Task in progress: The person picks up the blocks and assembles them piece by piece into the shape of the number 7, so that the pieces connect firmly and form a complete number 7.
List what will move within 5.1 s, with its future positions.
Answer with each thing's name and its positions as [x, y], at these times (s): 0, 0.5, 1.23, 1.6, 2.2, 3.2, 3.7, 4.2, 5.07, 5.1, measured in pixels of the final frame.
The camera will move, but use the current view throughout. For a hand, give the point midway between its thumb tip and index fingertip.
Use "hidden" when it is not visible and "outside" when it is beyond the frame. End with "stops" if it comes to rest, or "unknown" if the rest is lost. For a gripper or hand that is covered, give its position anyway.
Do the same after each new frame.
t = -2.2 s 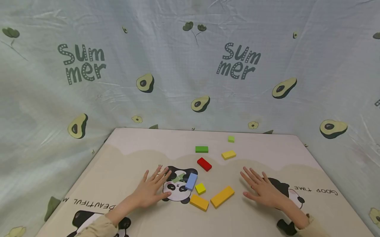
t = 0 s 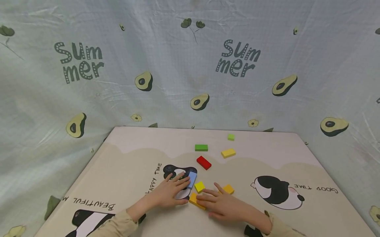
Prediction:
shorter orange-yellow block: [198, 201] [198, 201] [198, 202] [198, 202] [201, 207] [220, 204] [234, 199] [246, 196] [249, 197] [249, 196]
right hand: [200, 208] [196, 206] [196, 207] [196, 207] [196, 210] [213, 205] [228, 201] [239, 196] stops

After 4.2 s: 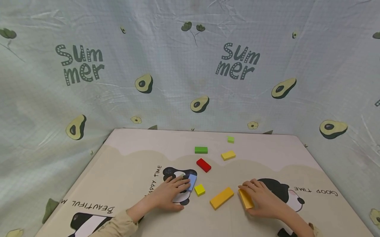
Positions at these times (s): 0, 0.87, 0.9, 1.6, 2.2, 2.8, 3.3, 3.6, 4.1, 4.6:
left hand: [186, 195] [185, 195] [185, 195] [185, 195] [186, 194] [187, 188] [187, 188] [187, 186] stops

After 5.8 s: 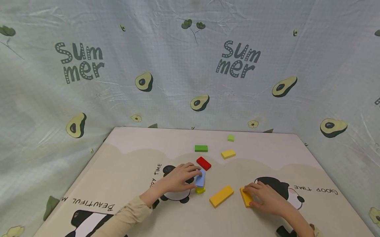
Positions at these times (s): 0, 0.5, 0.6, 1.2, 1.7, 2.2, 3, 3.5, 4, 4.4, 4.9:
light blue block: [201, 178] [212, 177] [215, 177] [227, 176] [236, 175] [240, 178] stops
left hand: [197, 181] [209, 180] [211, 180] [224, 179] [233, 178] [239, 179] [239, 182] stops

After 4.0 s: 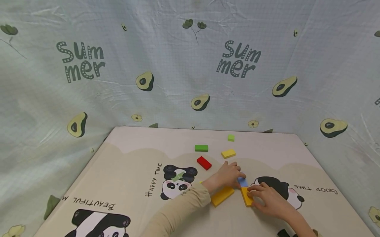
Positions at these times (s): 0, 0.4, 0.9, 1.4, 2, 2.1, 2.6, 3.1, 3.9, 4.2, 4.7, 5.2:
left hand: [241, 183] [240, 182] [239, 182] [239, 182] [239, 182] [239, 182] [239, 182] [239, 182] [239, 182] [239, 182] [237, 181] [231, 175]

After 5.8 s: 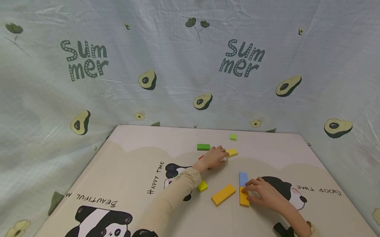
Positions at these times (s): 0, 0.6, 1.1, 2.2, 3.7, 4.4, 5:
light yellow rectangular block: [231, 153] [231, 153] [232, 154] [229, 159] [232, 163] [238, 164] [243, 166]
left hand: [225, 159] [226, 155] [226, 158] [227, 158] [229, 161] [234, 164] [240, 166]

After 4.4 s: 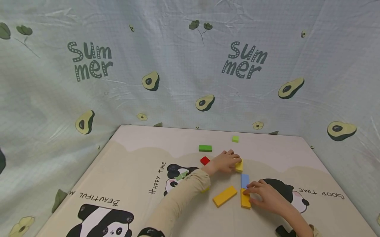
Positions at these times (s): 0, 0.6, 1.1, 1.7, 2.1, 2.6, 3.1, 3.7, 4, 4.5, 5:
left hand: [236, 165] [242, 167] [242, 169] [242, 171] [242, 170] [242, 174] stops
right hand: [243, 197] [243, 197] [244, 198] [243, 198] [243, 198] [243, 197] [242, 197] [235, 198] [229, 200] [222, 202] [221, 202]

